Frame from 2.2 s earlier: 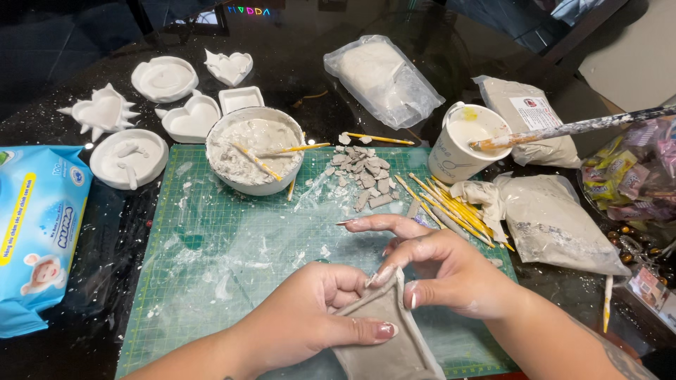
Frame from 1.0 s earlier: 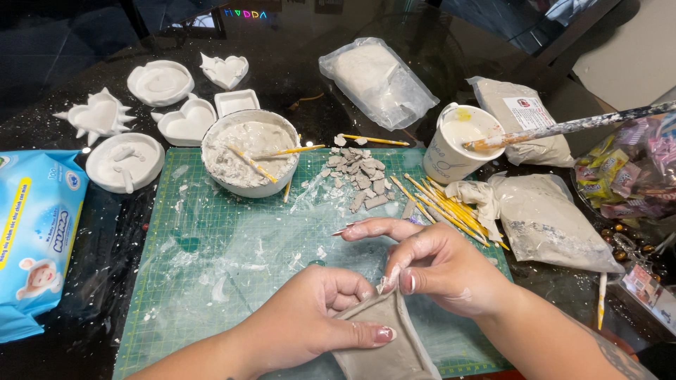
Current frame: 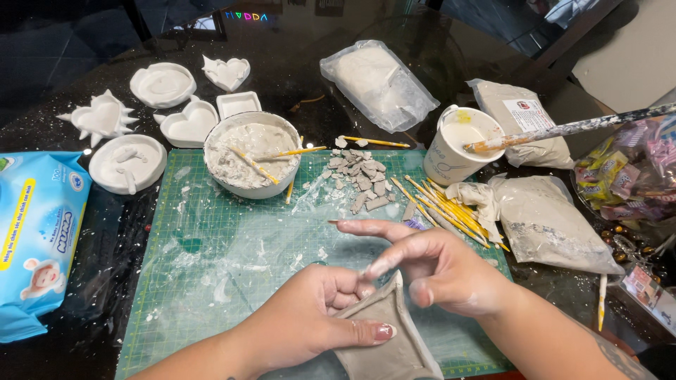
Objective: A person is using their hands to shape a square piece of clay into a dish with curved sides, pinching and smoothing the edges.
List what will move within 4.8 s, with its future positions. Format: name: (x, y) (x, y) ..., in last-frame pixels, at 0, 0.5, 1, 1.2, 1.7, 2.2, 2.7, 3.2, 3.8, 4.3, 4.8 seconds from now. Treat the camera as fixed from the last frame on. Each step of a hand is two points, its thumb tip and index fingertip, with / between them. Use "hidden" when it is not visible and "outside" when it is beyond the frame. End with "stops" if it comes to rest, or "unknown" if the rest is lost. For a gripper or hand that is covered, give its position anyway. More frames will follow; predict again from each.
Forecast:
right hand: (422, 298)/(370, 279) (406, 268)/(399, 281) (400, 272)/(385, 278) (399, 264)/(393, 271) (399, 263)/(389, 272) (402, 281)/(393, 285) (402, 285)/(391, 285) (408, 304)/(393, 292) (408, 297)/(394, 291) (415, 269)/(380, 264) (409, 273)/(390, 278)

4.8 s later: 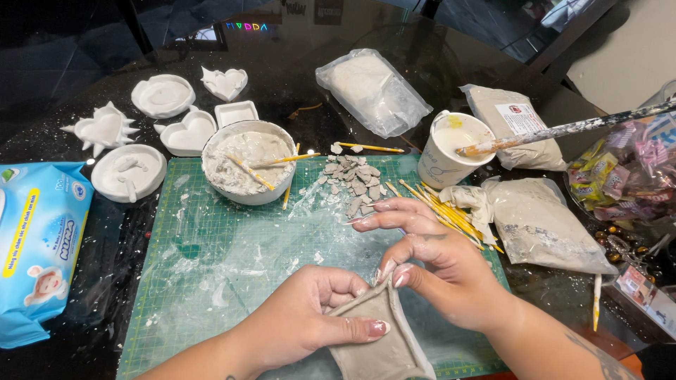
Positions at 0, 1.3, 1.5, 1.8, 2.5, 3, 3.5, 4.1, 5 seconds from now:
square gray clay dish: (378, 338) (374, 337) (373, 338) (372, 330) (359, 297) (361, 296) (364, 299) (375, 314) (382, 336)
left hand: (382, 332)/(369, 322) (380, 324)/(373, 315) (378, 323)/(372, 315) (376, 318)/(372, 308) (370, 292)/(366, 290) (382, 301)/(371, 295) (380, 301)/(373, 298) (382, 310)/(378, 304) (387, 330)/(379, 320)
right hand: (400, 274)/(383, 280) (449, 340)/(373, 271) (452, 353)/(378, 279) (552, 376)/(406, 308) (390, 298)/(367, 248) (383, 293)/(375, 273) (386, 297)/(379, 274) (449, 245)/(376, 235) (402, 279)/(385, 283)

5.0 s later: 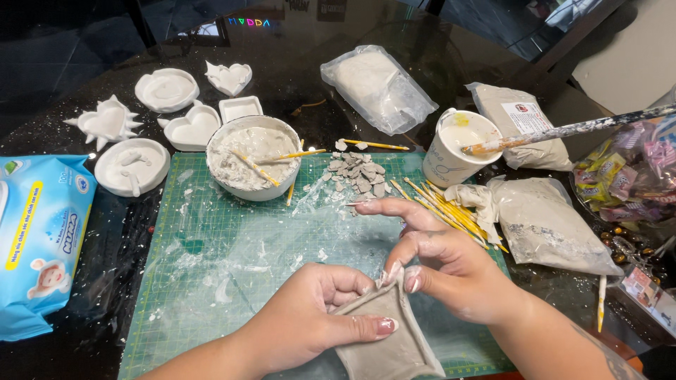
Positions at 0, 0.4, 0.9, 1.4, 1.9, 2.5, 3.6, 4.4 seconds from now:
square gray clay dish: (387, 335) (386, 334) (385, 333) (377, 323) (377, 321) (369, 282) (363, 275) (363, 298)
left hand: (392, 329)/(383, 318) (388, 329)/(382, 320) (387, 328)/(382, 318) (386, 314)/(381, 303) (386, 312)/(379, 305) (367, 305)/(364, 243) (341, 246)/(355, 256) (354, 266)/(366, 274)
right hand: (408, 278)/(390, 282) (429, 271)/(385, 261) (439, 273)/(380, 260) (402, 271)/(383, 259) (408, 244)/(377, 230) (433, 228)/(392, 221) (471, 279)/(406, 256) (391, 284)/(353, 255)

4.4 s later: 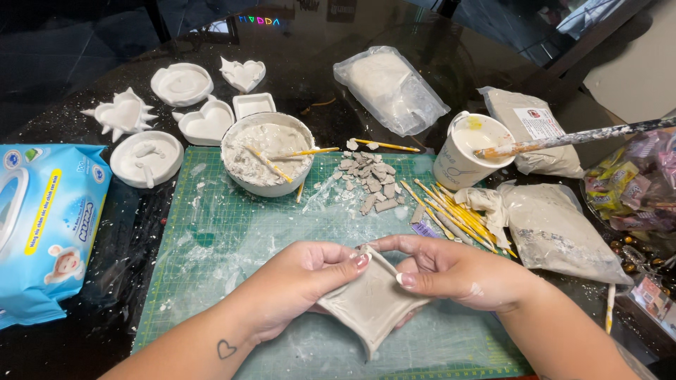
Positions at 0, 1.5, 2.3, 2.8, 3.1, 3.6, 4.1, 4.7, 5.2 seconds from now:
square gray clay dish: (373, 297) (368, 228) (369, 230) (366, 230) (367, 268) (374, 298) (363, 281) (367, 279) (360, 269)
left hand: (365, 264)/(377, 273) (360, 254)/(350, 227) (360, 255)/(349, 230) (342, 238)/(344, 203) (349, 238)/(345, 244) (368, 268)/(370, 259) (365, 281)/(339, 201) (362, 271)/(345, 208) (359, 259)/(339, 207)
right hand: (402, 283)/(364, 254) (422, 234)/(430, 225) (458, 226)/(466, 223) (552, 174)/(530, 157) (469, 174)/(392, 192) (417, 241)/(365, 239) (424, 240)/(366, 231) (405, 266)/(380, 237) (415, 242)/(385, 206)

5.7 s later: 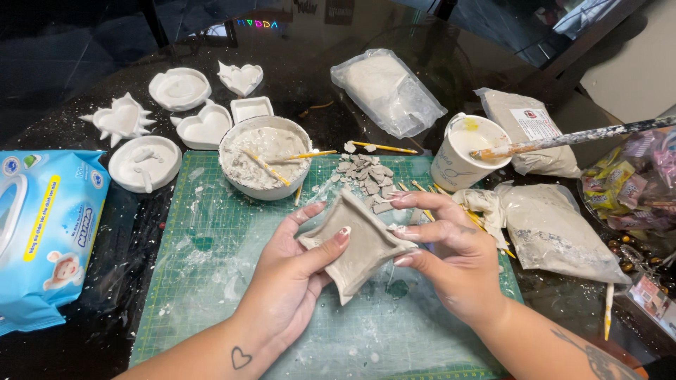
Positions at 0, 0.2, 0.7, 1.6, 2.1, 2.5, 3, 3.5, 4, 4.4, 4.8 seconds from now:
left hand: (342, 237)/(323, 208) (346, 240)/(319, 210) (343, 241)/(315, 212) (350, 243)/(323, 214) (350, 242)/(319, 214) (353, 246)/(324, 215) (349, 243)/(317, 213) (339, 235)/(302, 206) (338, 233)/(300, 203) (340, 235)/(308, 204) (345, 238)/(314, 208)
right hand: (402, 258)/(404, 237) (412, 266)/(410, 236) (409, 284)/(418, 241) (428, 256)/(432, 251) (412, 278)/(422, 239) (415, 277)/(432, 264) (564, 299)/(475, 206) (462, 151)/(470, 151) (497, 125)/(519, 123) (413, 262)/(413, 222) (420, 249)/(421, 248)

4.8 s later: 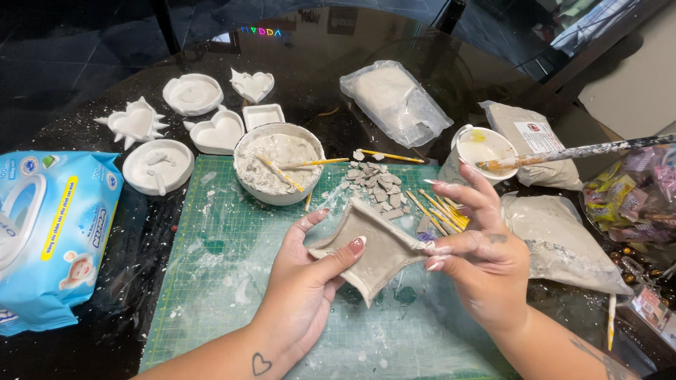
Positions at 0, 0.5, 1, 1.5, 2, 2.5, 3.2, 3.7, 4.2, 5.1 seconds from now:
square gray clay dish: (368, 250) (377, 259) (388, 268) (386, 266) (387, 268) (391, 274) (392, 274) (393, 277) (358, 252) (373, 265)
left hand: (356, 245)/(324, 215) (367, 253)/(336, 217) (375, 261)/(347, 217) (375, 259)/(347, 217) (378, 263)/(347, 217) (380, 268)/(348, 215) (379, 268)/(349, 214) (381, 271)/(353, 219) (358, 248)/(309, 208) (370, 259)/(324, 203)
right hand: (431, 257)/(432, 256) (420, 287)/(427, 259) (433, 321)/(423, 255) (449, 295)/(428, 268) (430, 296)/(424, 287) (438, 323)/(429, 292) (425, 317)/(432, 271) (443, 315)/(435, 289) (466, 220)/(444, 213) (452, 241)/(431, 233)

